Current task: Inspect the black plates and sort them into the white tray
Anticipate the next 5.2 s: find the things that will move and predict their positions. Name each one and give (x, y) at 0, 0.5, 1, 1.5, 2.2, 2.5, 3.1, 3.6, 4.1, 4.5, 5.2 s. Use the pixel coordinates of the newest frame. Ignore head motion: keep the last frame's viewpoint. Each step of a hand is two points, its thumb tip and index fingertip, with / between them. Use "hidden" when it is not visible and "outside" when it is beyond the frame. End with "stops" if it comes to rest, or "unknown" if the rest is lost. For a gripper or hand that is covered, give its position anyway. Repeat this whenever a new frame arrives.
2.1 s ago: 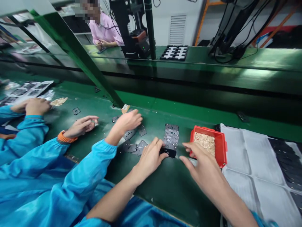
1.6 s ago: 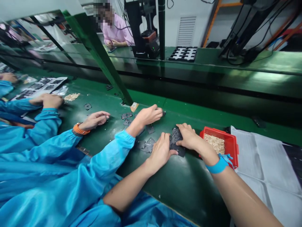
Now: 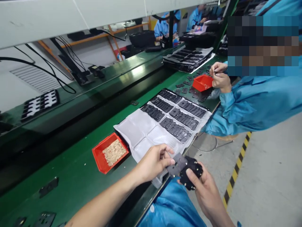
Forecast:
stack of black plates: (191, 173) (201, 164) (199, 164) (195, 162) (192, 161) stops
black plate: (177, 166) (175, 151) stops
left hand: (175, 159)/(172, 156) (171, 146)/(171, 151) (168, 152)/(172, 150) (166, 151)/(171, 148) (167, 150)/(173, 148) (166, 150)/(171, 149) (168, 150)/(172, 150) (169, 151)/(172, 151) (168, 150)/(171, 148) stops
right hand: (188, 168)/(188, 162) (197, 161)/(198, 158) (195, 161)/(195, 159) (193, 160)/(193, 158) (189, 160)/(191, 157) (188, 162)/(190, 159) (189, 162)/(190, 159) (188, 164)/(189, 160) stops

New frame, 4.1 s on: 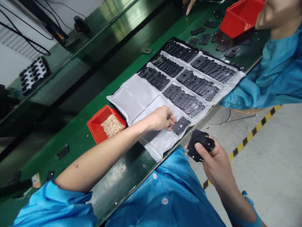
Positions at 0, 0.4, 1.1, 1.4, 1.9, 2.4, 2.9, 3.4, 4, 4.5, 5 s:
stack of black plates: (201, 145) (201, 145) (202, 144) (202, 144) (201, 145) (201, 145) (196, 136) (206, 135) (212, 130) (217, 130) (208, 131)
left hand: (171, 125)/(175, 124) (174, 127)/(175, 123) (172, 126)/(175, 123) (172, 128)/(176, 123) (170, 128)/(175, 124) (171, 125)/(175, 125) (187, 122)/(183, 126) (187, 113)/(184, 117) (197, 117)/(189, 120) (181, 124)/(172, 122) (185, 121)/(179, 119)
right hand: (195, 144)/(197, 139) (196, 143)/(198, 139) (196, 143)/(199, 139) (195, 143)/(199, 139) (196, 145)/(199, 139) (195, 144)/(198, 138) (196, 132)/(194, 128) (199, 125)/(200, 122) (202, 122)/(209, 120) (210, 121)/(218, 122) (201, 122)/(208, 121)

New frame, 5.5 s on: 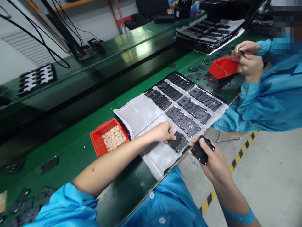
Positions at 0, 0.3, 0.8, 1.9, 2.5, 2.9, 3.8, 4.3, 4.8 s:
stack of black plates: (202, 149) (194, 146) (183, 137) (188, 132) (181, 126) (184, 127) (175, 125) (179, 124) (176, 126)
left hand: (176, 138)/(170, 138) (183, 135)/(177, 137) (176, 136)/(173, 129) (172, 135)/(166, 132) (170, 123)/(164, 123) (169, 134)/(163, 127) (166, 125)/(160, 122) (163, 125)/(157, 121) (163, 125)/(160, 124)
right hand: (199, 138)/(198, 138) (194, 142)/(191, 135) (183, 131)/(185, 131) (187, 130)/(189, 126) (176, 124)/(182, 122) (182, 126)/(187, 123) (171, 122)/(175, 120) (176, 116)/(178, 120) (175, 119)/(179, 123)

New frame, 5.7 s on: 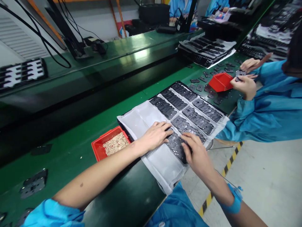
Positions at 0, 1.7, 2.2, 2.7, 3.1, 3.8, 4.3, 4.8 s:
black plate: hidden hidden (41, 174) (62, 192) (100, 177) (157, 122) (159, 125) hidden
black plate: hidden hidden hidden hidden (108, 179) (165, 157) (168, 146) (160, 126)
left hand: (171, 141)/(173, 133) (42, 182)/(39, 173) (43, 179)/(34, 171) (64, 194)/(58, 190) (100, 182)/(99, 180) (157, 118)/(160, 118) (160, 121)/(163, 119) (163, 122)/(157, 124)

